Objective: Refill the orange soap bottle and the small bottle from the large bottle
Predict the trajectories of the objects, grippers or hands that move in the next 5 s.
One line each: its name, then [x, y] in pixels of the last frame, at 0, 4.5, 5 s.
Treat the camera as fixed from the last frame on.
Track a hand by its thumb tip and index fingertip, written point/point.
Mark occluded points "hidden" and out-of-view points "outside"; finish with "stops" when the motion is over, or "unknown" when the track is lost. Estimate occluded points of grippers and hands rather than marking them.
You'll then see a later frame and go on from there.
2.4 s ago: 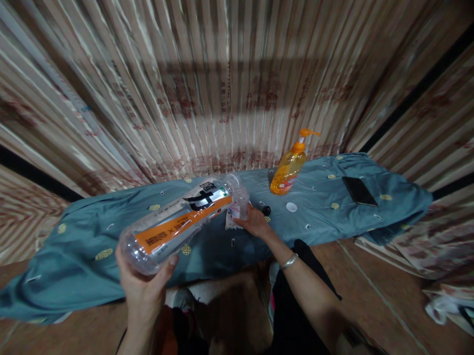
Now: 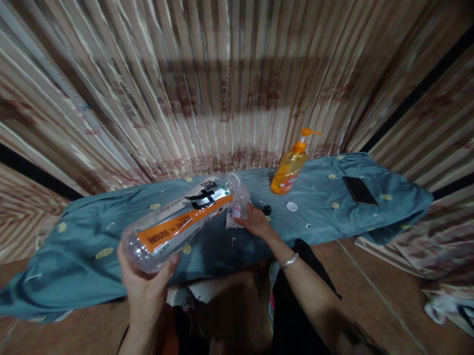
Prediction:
large clear bottle with orange label: [181, 222] [188, 217] [189, 217]
left hand: [180, 251]/[137, 227] [183, 244]/[151, 226] [181, 242]/[148, 224]

